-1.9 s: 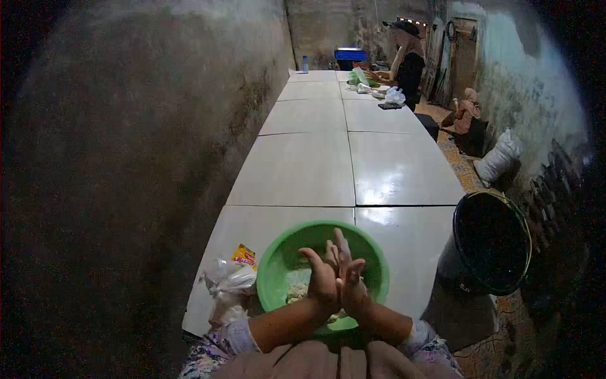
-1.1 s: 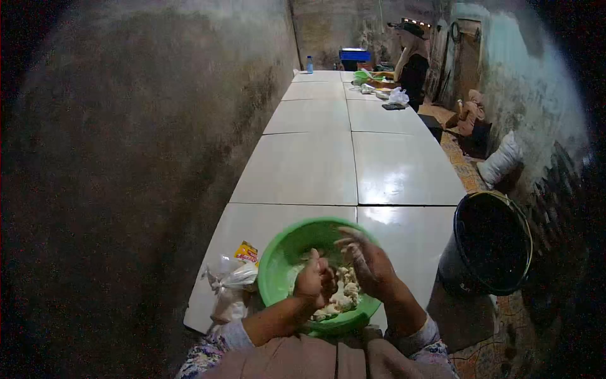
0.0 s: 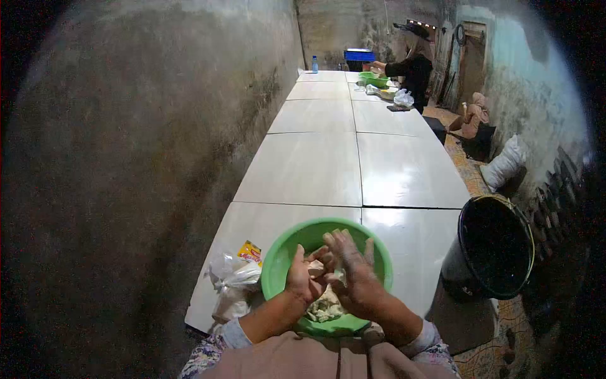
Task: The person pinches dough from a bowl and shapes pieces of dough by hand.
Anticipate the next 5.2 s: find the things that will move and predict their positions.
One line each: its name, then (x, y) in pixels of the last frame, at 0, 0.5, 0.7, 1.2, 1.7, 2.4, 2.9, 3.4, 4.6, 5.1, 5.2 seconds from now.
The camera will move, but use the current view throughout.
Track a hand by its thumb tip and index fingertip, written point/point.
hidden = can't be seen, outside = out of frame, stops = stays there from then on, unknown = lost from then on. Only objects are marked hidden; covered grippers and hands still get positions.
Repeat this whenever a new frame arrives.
small piece of pale dough: (316, 269) (331, 276) (338, 279) (356, 287) (348, 284) (338, 279) (340, 283) hidden (355, 283) (348, 274) (360, 275)
left hand: (295, 243)/(325, 249) (339, 264)/(347, 248) (312, 268)/(336, 241) (320, 262)/(344, 240) (319, 255)/(344, 241) (319, 251)/(343, 274) (319, 245)/(361, 242) (305, 251)/(338, 233) (329, 253)/(371, 262) (359, 299)/(366, 269) (336, 265)/(367, 256)
right hand: (333, 274)/(330, 237) (342, 252)/(348, 221) (329, 284)/(338, 238) (350, 276)/(364, 226) (347, 268)/(356, 224) (420, 246)/(396, 202) (373, 259)/(363, 222) (339, 273)/(347, 231) (366, 258)/(360, 219) (342, 267)/(355, 221) (366, 260)/(365, 217)

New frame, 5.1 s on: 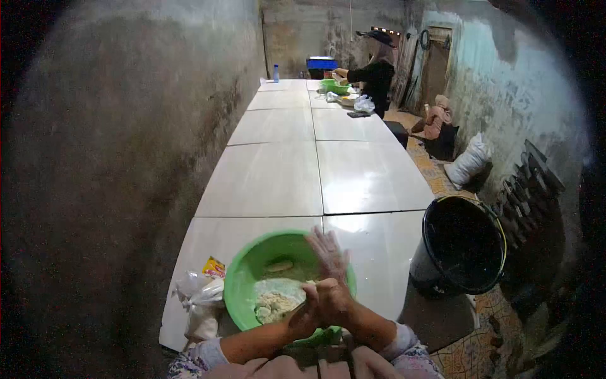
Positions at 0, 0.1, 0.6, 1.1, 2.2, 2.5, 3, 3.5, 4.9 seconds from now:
small piece of pale dough: (312, 285) (323, 286) hidden hidden (292, 280) (308, 292) (317, 291) (300, 284) (313, 296)
left hand: (327, 308)/(331, 278) (299, 277)/(331, 266) (270, 269)/(321, 240) (277, 261)/(327, 254) (283, 263)/(296, 253) (292, 269)/(310, 255) (303, 261)/(330, 266) (295, 259)/(306, 258) (286, 262)/(336, 260)
right hand: (303, 280)/(313, 233) (326, 272)/(323, 228) (311, 269)/(316, 230) (316, 267)/(317, 232) (292, 283)/(293, 275) (309, 268)/(312, 238) (324, 251)/(343, 213) (345, 262)/(329, 225) (334, 273)/(343, 229)

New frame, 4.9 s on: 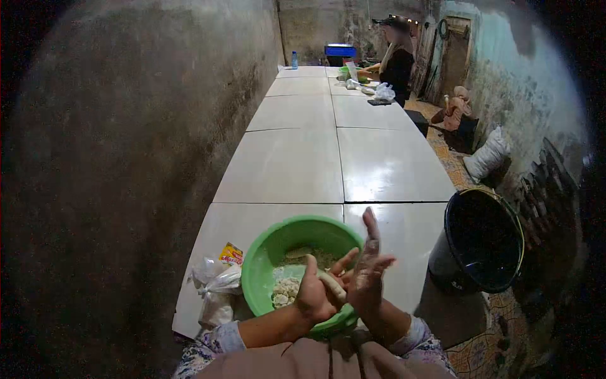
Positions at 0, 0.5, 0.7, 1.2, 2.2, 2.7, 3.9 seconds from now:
small piece of pale dough: (332, 286) (317, 274) (307, 271) (315, 275) (331, 282) hidden (312, 262)
left hand: (307, 250)/(358, 250) (303, 244)/(322, 268) (290, 240)/(317, 233) (340, 268)/(334, 231) (309, 243)/(344, 236) (312, 255)/(335, 225) (268, 247)/(313, 232)
right hand: (357, 264)/(368, 218) (359, 259)/(360, 225) (317, 280)/(313, 261) (355, 244)/(357, 215) (399, 238)/(373, 203) (355, 269)/(342, 224) (311, 262)/(321, 212)

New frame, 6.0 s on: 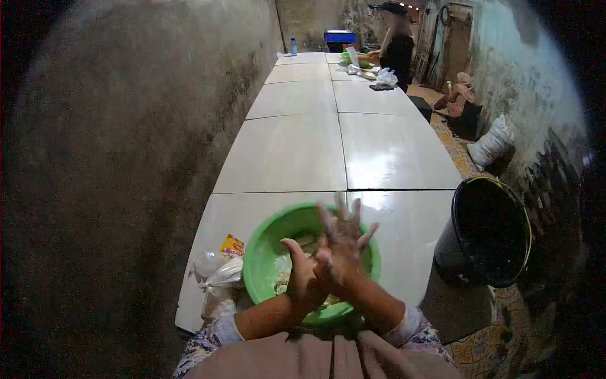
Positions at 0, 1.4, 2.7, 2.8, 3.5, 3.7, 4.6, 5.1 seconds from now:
left hand: (285, 234)/(338, 227) (298, 249)/(305, 237) (303, 233)/(321, 253) (296, 231)/(306, 259) (312, 236)/(329, 260) (307, 232)/(323, 263) (292, 236)/(335, 216) (289, 245)/(337, 220)
right hand: (305, 249)/(320, 202) (309, 260)/(304, 247) (349, 222)/(359, 197) (351, 224)/(360, 198) (353, 245)/(377, 188) (392, 245)/(393, 186) (330, 278)/(349, 224) (336, 259)/(370, 216)

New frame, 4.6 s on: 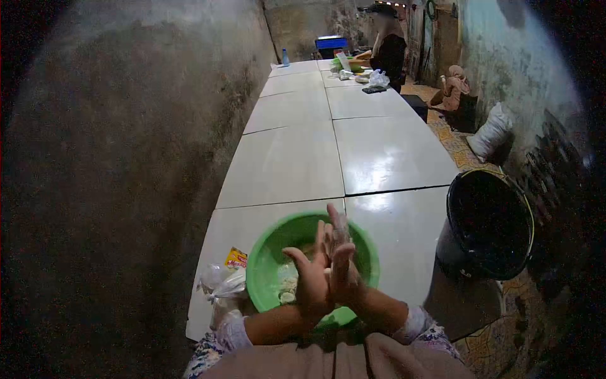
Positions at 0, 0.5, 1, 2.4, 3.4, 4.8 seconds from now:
small piece of pale dough: hidden hidden (317, 269) (295, 261) hidden (298, 261)
left hand: (284, 244)/(327, 222) (282, 253)/(329, 226) (276, 237)/(309, 246) (255, 242)/(281, 241) (293, 255)/(341, 247) (300, 269)/(303, 248)
right hand: (323, 282)/(337, 229) (326, 263)/(353, 220) (350, 256)/(353, 235) (307, 264)/(307, 254) (308, 269)/(326, 223) (381, 212)/(389, 189)

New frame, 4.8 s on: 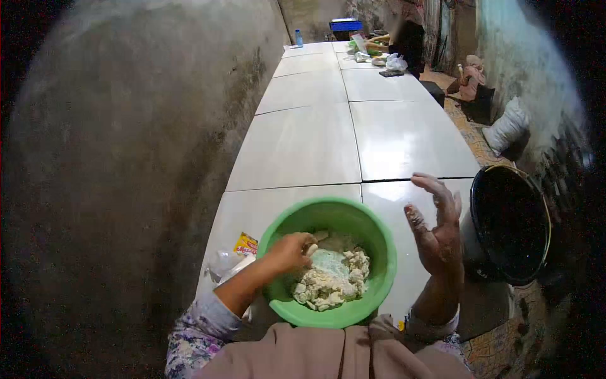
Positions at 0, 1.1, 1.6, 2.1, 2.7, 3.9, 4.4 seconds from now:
small piece of pale dough: (311, 250) hidden (315, 244) (315, 247) (342, 245) (329, 248) (324, 242)
left hand: (313, 259)/(317, 237) (318, 245)/(316, 238) (321, 238)/(313, 233) (317, 250)/(307, 243) (332, 253)/(336, 240) (330, 260)/(327, 236) (320, 253)/(299, 218)
right hand: (407, 206)/(417, 180) (394, 219)/(404, 193) (384, 220)/(393, 196) (383, 221)/(392, 196) (358, 247)/(352, 231) (339, 252)/(333, 239) (341, 248)/(337, 234)

